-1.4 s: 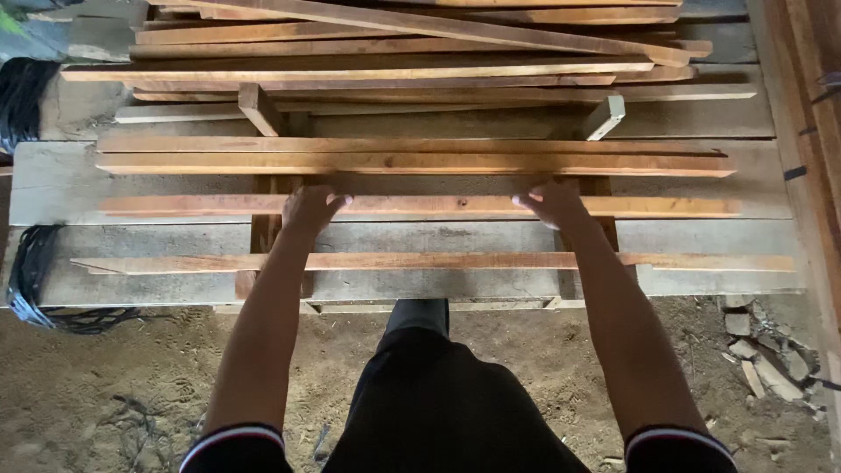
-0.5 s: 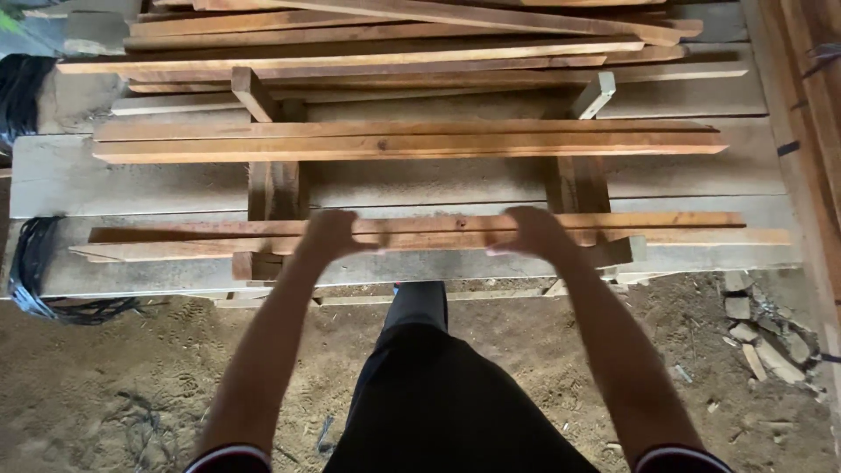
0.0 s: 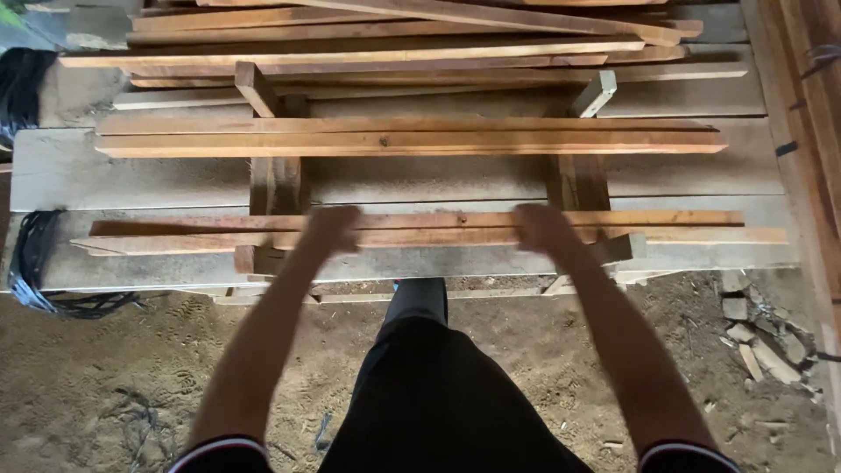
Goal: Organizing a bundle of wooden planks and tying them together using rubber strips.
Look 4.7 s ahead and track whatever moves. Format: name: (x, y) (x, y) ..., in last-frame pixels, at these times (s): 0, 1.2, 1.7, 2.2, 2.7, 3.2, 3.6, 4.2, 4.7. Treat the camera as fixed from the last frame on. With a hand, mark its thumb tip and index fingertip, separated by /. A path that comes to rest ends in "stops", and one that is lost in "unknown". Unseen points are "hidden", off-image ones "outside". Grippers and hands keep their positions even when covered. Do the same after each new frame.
orange square-ended wooden plank: (411, 143) (419, 144) (418, 148) (419, 164) (420, 160) (418, 159) (418, 161) (413, 207) (423, 204)
left hand: (355, 244)/(354, 216) (331, 143)/(333, 156) (328, 144)/(333, 160) (339, 169)/(343, 188) (336, 163)/(327, 158) (340, 162)/(327, 159) (337, 163)/(325, 158) (334, 207)/(327, 208) (381, 206)/(368, 204)
right hand: (518, 244)/(519, 215) (536, 135)/(534, 157) (536, 141)/(539, 155) (552, 174)/(560, 177) (514, 158)/(523, 152) (511, 158)/(521, 156) (511, 159)/(523, 152) (512, 203)/(521, 203) (483, 197)/(500, 208)

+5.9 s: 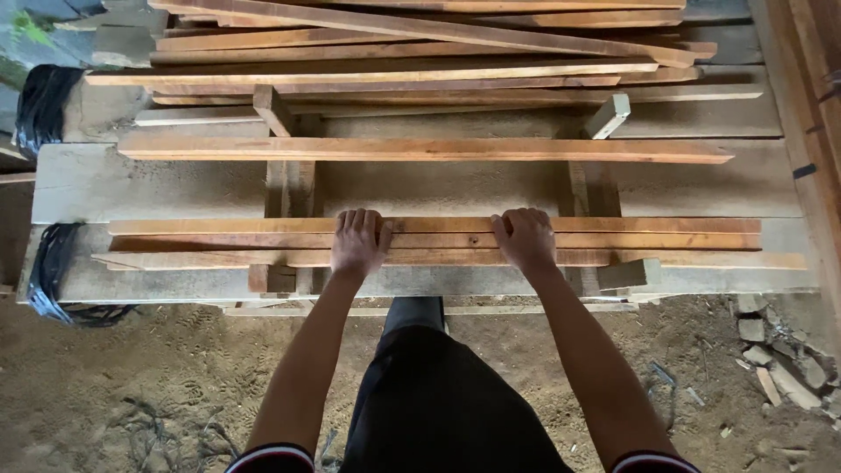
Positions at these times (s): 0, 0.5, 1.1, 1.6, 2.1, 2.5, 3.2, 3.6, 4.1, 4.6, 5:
orange wooden plank with a tapered end: (424, 150) (424, 150) (424, 150) (418, 148) (417, 154) (416, 157) (421, 199) (418, 207) (428, 199) (426, 200) (426, 208)
left hand: (390, 226)/(376, 225) (389, 227)/(377, 225) (384, 214)/(375, 223) (362, 154)/(350, 136) (363, 149)/(351, 156) (364, 150)/(351, 156) (363, 200)/(353, 202) (359, 203)/(351, 207) (359, 199)/(352, 203) (375, 205)/(364, 207) (436, 213)/(424, 209)
right hand: (495, 220)/(506, 227) (496, 224)/(513, 223) (500, 208)/(515, 220) (499, 156)/(507, 126) (501, 155)/(516, 159) (500, 159)/(518, 165) (501, 195)/(515, 200) (506, 209)/(521, 206) (512, 197)/(524, 199) (497, 200)/(512, 200) (439, 209)/(453, 210)

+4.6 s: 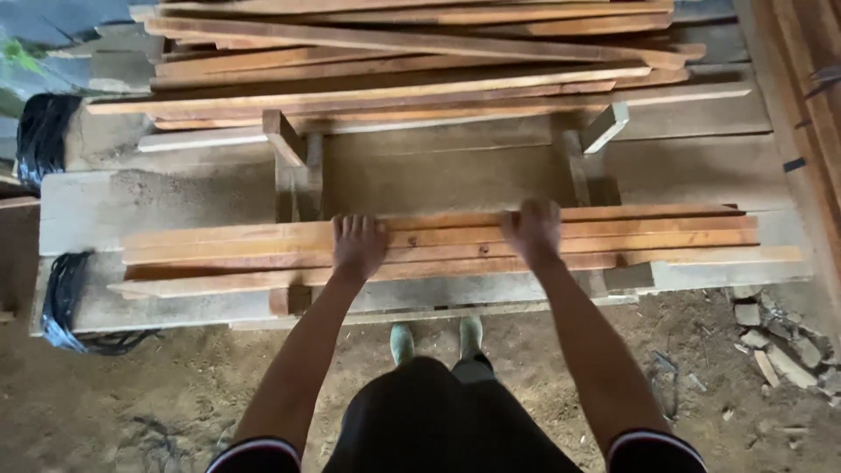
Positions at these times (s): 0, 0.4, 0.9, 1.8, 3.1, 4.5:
left hand: (386, 229)/(375, 230) (445, 231)/(433, 227) (435, 232)/(425, 228) (373, 232)/(363, 229) (376, 232)/(362, 228) (302, 252)/(306, 230)
right hand: (505, 215)/(519, 215) (449, 228)/(462, 227) (468, 235)/(476, 229) (547, 227)/(557, 220) (426, 235)/(441, 226) (375, 234)/(400, 223)

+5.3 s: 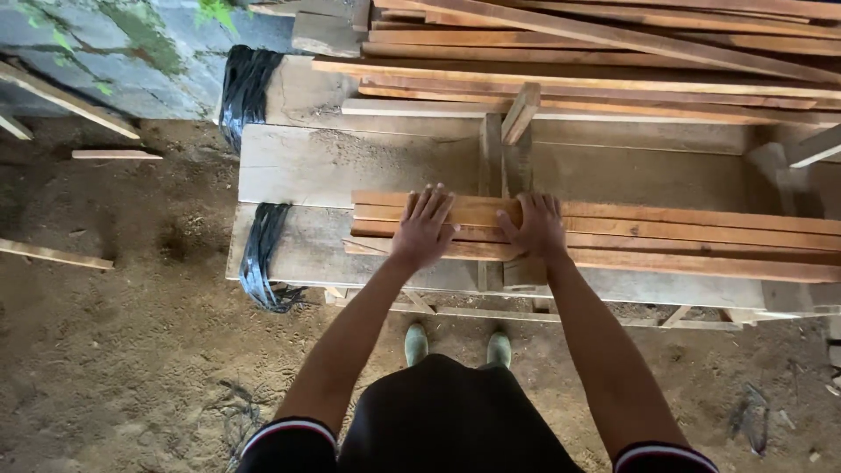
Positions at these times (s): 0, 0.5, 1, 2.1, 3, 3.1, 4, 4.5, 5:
black rubber strip: hidden hidden hidden hidden hidden hidden hidden (273, 228) (369, 203)
left hand: (456, 227)/(455, 196) (317, 202)/(323, 183) (338, 208)/(347, 189) (356, 213)/(350, 192) (341, 212)/(347, 201) (330, 216)/(335, 216) (289, 231)/(288, 228) (278, 209)/(288, 211) (368, 194)/(376, 203)
right hand: (499, 215)/(519, 200) (502, 215)/(521, 201) (504, 214)/(519, 197) (514, 209)/(534, 216) (439, 219)/(457, 187) (438, 220)/(457, 189) (438, 221)/(455, 189) (437, 219)/(456, 190) (396, 252)/(398, 227)

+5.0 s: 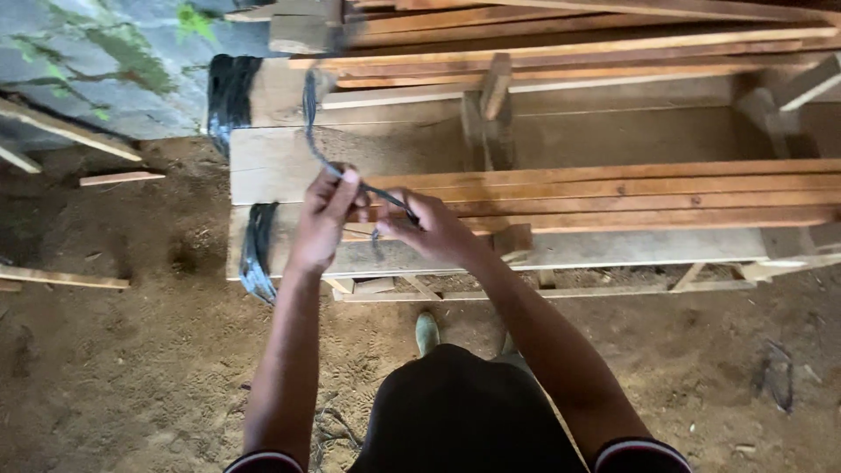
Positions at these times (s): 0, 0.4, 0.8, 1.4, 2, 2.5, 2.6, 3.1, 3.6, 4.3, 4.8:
black rubber strip: (352, 181) (444, 174) (569, 174) (624, 173) (618, 153) (647, 135) (645, 145) (694, 159) (692, 174) (626, 170) (580, 168)
left hand: (349, 172)/(359, 181) (400, 160)/(404, 161) (490, 155)/(496, 156) (625, 167)/(632, 175) (557, 122)/(565, 131) (488, 106)/(496, 114) (505, 110)/(511, 118) (619, 114)/(621, 126) (600, 188)/(583, 169) (619, 232)/(614, 226) (576, 248)/(573, 238)
right hand: (383, 226)/(384, 203) (541, 218)/(548, 227) (707, 208)/(698, 213) (639, 188)/(621, 175) (636, 169)/(633, 169) (734, 159)/(724, 168) (741, 161)/(735, 179) (668, 151)/(651, 140) (622, 152)/(621, 158) (596, 170)/(594, 173) (598, 156)/(603, 171)

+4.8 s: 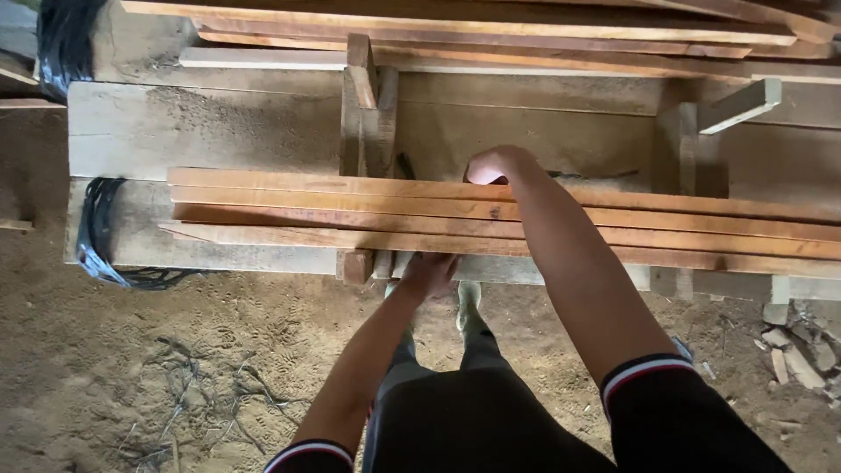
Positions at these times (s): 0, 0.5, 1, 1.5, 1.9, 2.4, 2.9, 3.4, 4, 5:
black rubber strip: (470, 176) (465, 180) (466, 201) (459, 197) (433, 240) (433, 175) (431, 181) (447, 170) (452, 176) (444, 191)
left hand: (461, 260)/(461, 248) (442, 261)/(445, 253) (427, 277)/(435, 275) (429, 284)/(439, 272) (430, 291)/(438, 276) (427, 242)/(417, 241) (433, 208)/(429, 207) (455, 163)/(446, 175) (460, 174)/(455, 166) (436, 200)/(439, 194)
right hand: (482, 169)/(488, 186) (475, 178)/(475, 182) (488, 206)/(478, 201) (495, 209)/(485, 192) (455, 200)/(444, 194) (446, 137)/(436, 140) (447, 138)/(449, 154) (457, 160)/(461, 151) (461, 171)/(453, 167) (460, 177)/(463, 181)

